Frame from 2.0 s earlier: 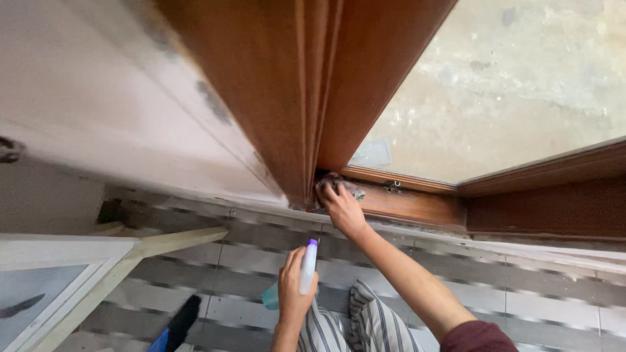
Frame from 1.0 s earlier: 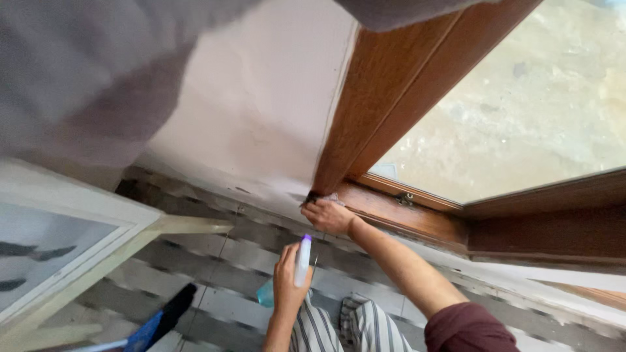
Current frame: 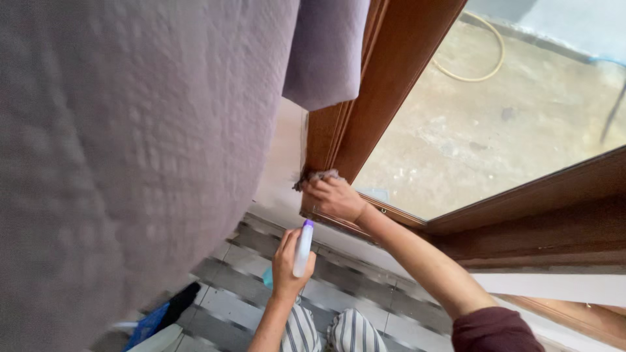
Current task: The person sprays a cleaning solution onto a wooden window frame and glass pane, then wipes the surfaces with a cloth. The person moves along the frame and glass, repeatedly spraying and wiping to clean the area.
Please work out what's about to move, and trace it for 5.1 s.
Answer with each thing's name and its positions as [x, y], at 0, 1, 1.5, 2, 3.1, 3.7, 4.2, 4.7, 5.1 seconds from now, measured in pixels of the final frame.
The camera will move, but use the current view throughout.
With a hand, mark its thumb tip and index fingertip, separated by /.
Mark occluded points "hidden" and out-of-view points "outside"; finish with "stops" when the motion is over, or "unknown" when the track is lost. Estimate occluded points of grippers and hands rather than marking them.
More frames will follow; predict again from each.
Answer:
spray bottle with purple nozzle: [299, 256] [321, 260] [325, 261] [362, 263] [417, 277] [394, 244] [415, 236] [478, 247] [504, 248]
gray cleaning cloth: [315, 178] [328, 153] [327, 134] [386, 208] [483, 274] [522, 187] [566, 142] outside outside
left hand: [306, 251]/[303, 230] [326, 250]/[325, 225] [330, 252]/[327, 229] [370, 257]/[376, 232] [427, 277]/[446, 260] [406, 240]/[425, 215] [430, 229]/[441, 191] [496, 238]/[526, 194] [522, 242]/[559, 196]
right hand: [319, 203]/[307, 191] [341, 175]/[322, 162] [318, 165]/[306, 151] [401, 227]/[386, 210] [483, 292]/[489, 273] [551, 205]/[534, 196] [554, 148]/[593, 145] outside outside

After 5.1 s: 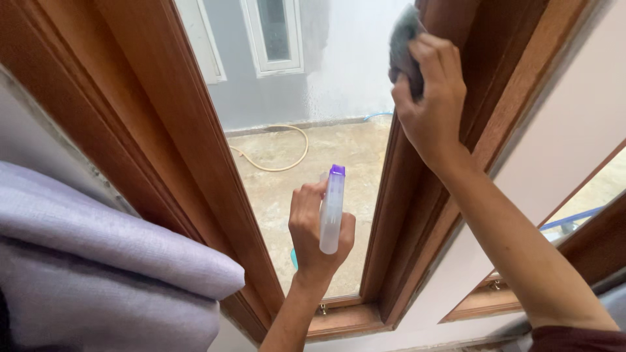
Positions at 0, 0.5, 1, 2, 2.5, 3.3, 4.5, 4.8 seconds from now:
spray bottle with purple nozzle: [331, 220] [312, 216] [314, 190] [265, 204] [257, 216] [244, 225] [253, 220] [250, 219]
gray cleaning cloth: [405, 54] [332, 103] outside [300, 132] outside outside outside outside
left hand: [336, 212]/[330, 182] [319, 209]/[311, 179] [319, 186]/[313, 154] [272, 200]/[261, 165] [263, 212]/[249, 174] [254, 221]/[223, 178] [263, 214]/[231, 171] [261, 213]/[228, 171]
right hand: [405, 72]/[408, 51] [332, 122]/[309, 114] [387, 9]/outside [299, 147]/[275, 144] [258, 9]/outside [215, 13]/outside [243, 12]/outside [245, 16]/outside

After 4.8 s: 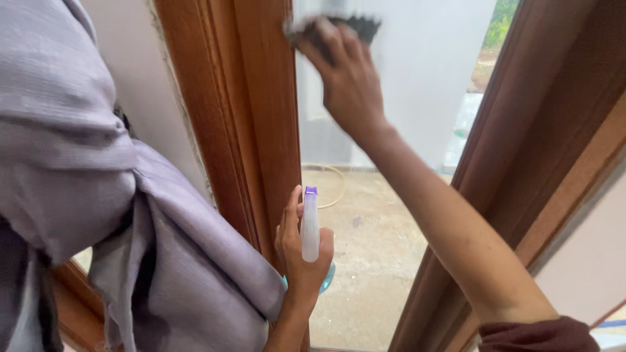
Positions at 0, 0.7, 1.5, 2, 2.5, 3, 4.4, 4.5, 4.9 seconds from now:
spray bottle with purple nozzle: [310, 235] [328, 223] [352, 217] [355, 216] [358, 177] [359, 150] [316, 190] [315, 192] [324, 190]
gray cleaning cloth: [331, 28] [385, 32] [454, 37] [409, 183] outside [487, 16] outside outside [382, 84]
left hand: [319, 231]/[298, 189] [337, 221]/[323, 181] [357, 216]/[349, 176] [363, 213]/[351, 173] [364, 179]/[351, 130] [367, 150]/[351, 96] [323, 186]/[305, 143] [322, 188]/[304, 146] [331, 186]/[314, 144]
right hand: [333, 70]/[301, 41] [413, 40]/[396, 23] [457, 42]/[436, 36] [405, 201]/[397, 191] [432, 23]/outside [468, 45]/[477, 12] [346, 4]/outside [337, 8]/outside [381, 100]/[354, 92]

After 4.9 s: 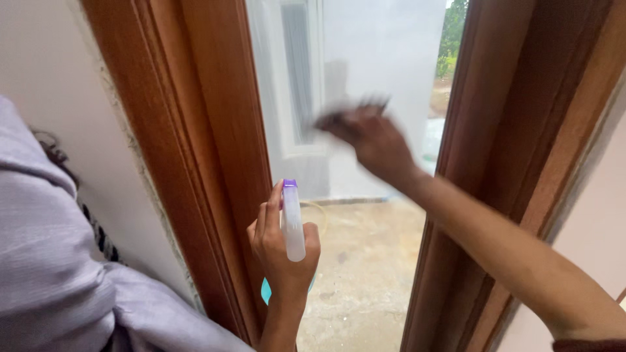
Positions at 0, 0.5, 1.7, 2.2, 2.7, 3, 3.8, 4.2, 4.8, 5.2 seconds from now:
spray bottle with purple nozzle: [293, 231] [338, 218] [326, 228] [324, 227] [316, 235] [311, 241] [313, 259] [346, 244] [327, 245] [317, 257]
gray cleaning cloth: [347, 116] [382, 179] [383, 8] [441, 57] [320, 92] [417, 129] [392, 166] [430, 45] [377, 174] [384, 70]
left hand: [301, 226]/[280, 182] [346, 217]/[327, 173] [333, 225]/[313, 179] [331, 224]/[311, 179] [326, 230]/[306, 190] [320, 237]/[302, 196] [321, 253]/[303, 211] [352, 241]/[339, 193] [334, 240]/[316, 195] [322, 253]/[306, 204]
right hand: [347, 133]/[320, 126] [379, 195]/[362, 190] [361, 46]/outside [427, 79]/[433, 41] [310, 130]/[301, 92] [407, 140]/[419, 119] [382, 184]/[370, 166] [424, 72]/[402, 54] [380, 192]/[358, 179] [389, 95]/[358, 83]

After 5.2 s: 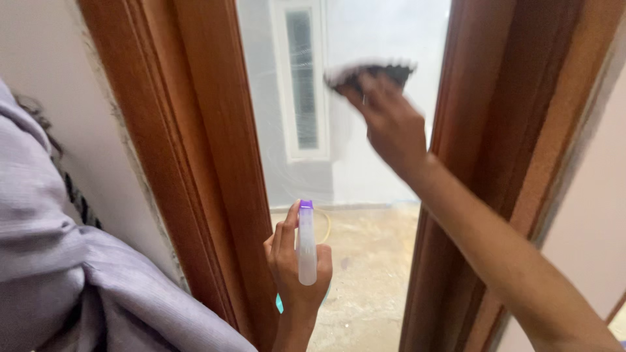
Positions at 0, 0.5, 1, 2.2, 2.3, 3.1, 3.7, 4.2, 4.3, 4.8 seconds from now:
spray bottle with purple nozzle: [307, 253] [279, 251] [277, 258] [283, 267] [291, 263] [309, 240] [298, 240] [293, 244] [292, 246] [288, 257]
gray cleaning cloth: [369, 75] [319, 159] [289, 47] [344, 73] [332, 173] [379, 131] [373, 36] [345, 74] [391, 64] [289, 113]
left hand: [313, 250]/[297, 203] [287, 244]/[267, 204] [284, 252]/[261, 207] [291, 264]/[273, 222] [297, 257]/[279, 216] [315, 236]/[296, 192] [306, 236]/[284, 192] [300, 240]/[279, 197] [300, 242]/[278, 199] [294, 252]/[275, 211]
right hand: [375, 99]/[344, 88] [320, 180]/[298, 167] [299, 73]/[262, 58] [349, 113]/[320, 84] [346, 188]/[317, 173] [378, 148]/[358, 135] [353, 56]/[344, 12] [351, 100]/[333, 66] [392, 99]/[386, 59] [292, 136]/[275, 109]

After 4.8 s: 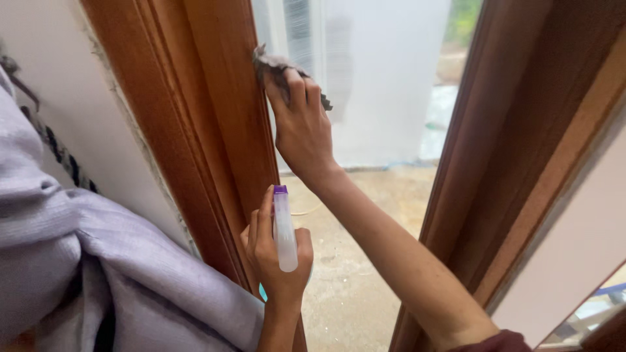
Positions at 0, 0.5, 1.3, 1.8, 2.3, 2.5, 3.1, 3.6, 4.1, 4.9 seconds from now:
spray bottle with purple nozzle: [286, 239] [282, 263] [281, 282] [291, 286] [308, 283] [320, 283] [337, 291] [349, 290] [331, 297] [299, 298]
gray cleaning cloth: [289, 75] [379, 108] [293, 52] [323, 172] [339, 238] [363, 201] [374, 237] [402, 112] [358, 226] [328, 224]
left hand: [293, 233]/[272, 188] [289, 255]/[270, 213] [288, 277]/[272, 235] [297, 280]/[284, 241] [314, 278]/[302, 241] [325, 278]/[314, 239] [342, 287]/[334, 248] [353, 287]/[347, 247] [335, 292]/[326, 252] [304, 294]/[294, 255]
right hand: [292, 102]/[273, 69] [364, 131]/[373, 102] [301, 89]/[270, 66] [332, 180]/[301, 172] [342, 256]/[326, 246] [355, 215]/[357, 203] [369, 249]/[362, 243] [399, 135]/[389, 125] [362, 239]/[343, 231] [335, 239]/[316, 234]

